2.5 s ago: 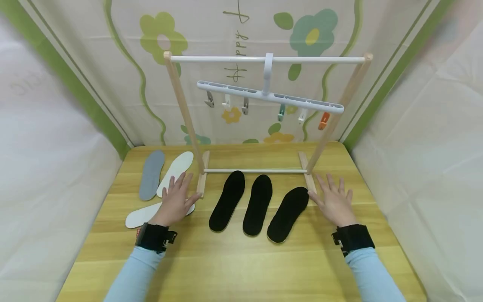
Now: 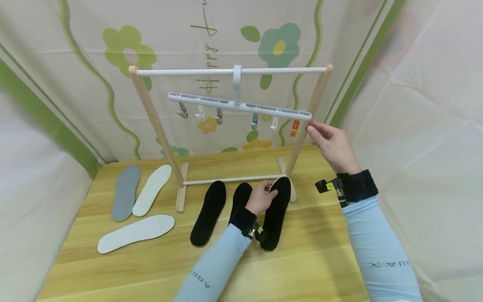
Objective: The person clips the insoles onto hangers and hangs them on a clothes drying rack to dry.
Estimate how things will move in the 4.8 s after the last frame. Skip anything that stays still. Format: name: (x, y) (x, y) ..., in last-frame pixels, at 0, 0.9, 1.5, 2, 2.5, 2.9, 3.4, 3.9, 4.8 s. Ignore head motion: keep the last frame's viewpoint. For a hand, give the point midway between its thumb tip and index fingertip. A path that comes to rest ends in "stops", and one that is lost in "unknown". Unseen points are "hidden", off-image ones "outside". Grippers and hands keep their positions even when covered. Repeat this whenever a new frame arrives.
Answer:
black insole: (276, 213) (278, 175) (277, 174) (271, 175) (275, 174) (281, 173) (282, 170) (283, 168) (286, 162)
left hand: (277, 188) (276, 158) (275, 156) (268, 157) (273, 158) (278, 157) (279, 154) (280, 153) (284, 147)
right hand: (310, 126) (294, 127) (290, 131) (289, 131) (292, 127) (293, 125) (293, 123) stops

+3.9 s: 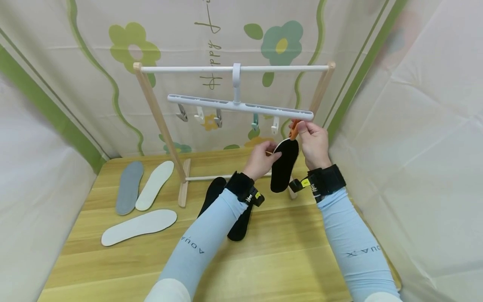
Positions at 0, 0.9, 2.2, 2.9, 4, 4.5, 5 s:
black insole: (284, 165) (286, 159) (284, 164) (281, 165) (267, 167) stops
left hand: (282, 150) (285, 145) (281, 145) (278, 146) (235, 163) (201, 191) (195, 222)
right hand: (296, 120) (296, 120) (290, 124) (293, 125) (314, 167) (305, 193) (281, 206)

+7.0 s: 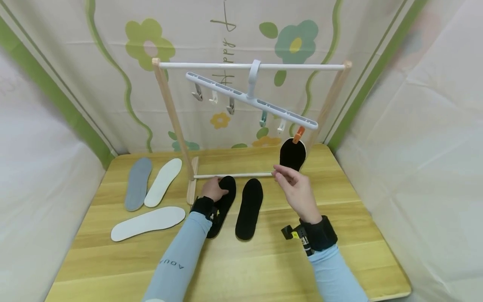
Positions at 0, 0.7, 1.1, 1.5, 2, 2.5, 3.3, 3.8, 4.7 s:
black insole: (223, 206) (222, 199) (233, 182) (246, 179) (252, 181) (255, 181) (261, 170) (266, 164) (271, 160)
left hand: (225, 185) (222, 175) (229, 164) (241, 164) (248, 166) (251, 165) (257, 155) (262, 147) (268, 141)
right hand: (276, 172) (288, 143) (285, 136) (284, 132) (286, 129) (287, 113) stops

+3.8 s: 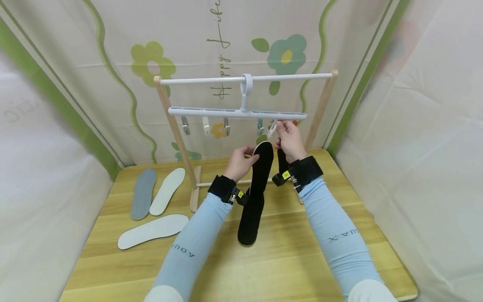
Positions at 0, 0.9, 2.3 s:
black insole: (261, 168) (266, 164) (268, 161)
left hand: (258, 153) (264, 147) (263, 142)

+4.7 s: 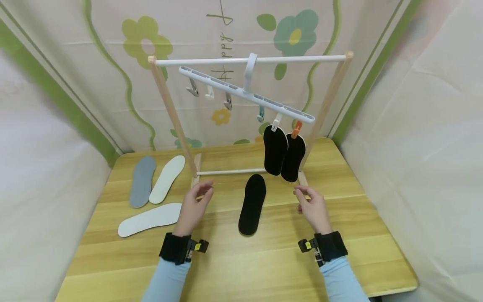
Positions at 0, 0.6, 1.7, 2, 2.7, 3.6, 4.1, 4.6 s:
black insole: (252, 204) (252, 204) (252, 204) (256, 204) (256, 203) (260, 201) (263, 199) (267, 197)
left hand: (212, 187) (200, 218) (201, 225) (204, 224) (210, 212) (249, 122) (262, 109) (264, 113)
right hand: (296, 190) (292, 201) (268, 191) (264, 189) (263, 187) (262, 185) (264, 183) (267, 182)

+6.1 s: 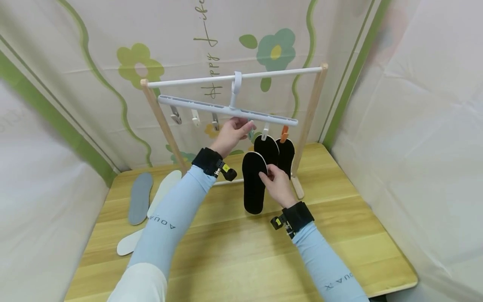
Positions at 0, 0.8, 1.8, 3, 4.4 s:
black insole: (254, 183) (257, 172) (255, 165) (252, 160) (252, 152)
right hand: (261, 174) (265, 162) (263, 154) stops

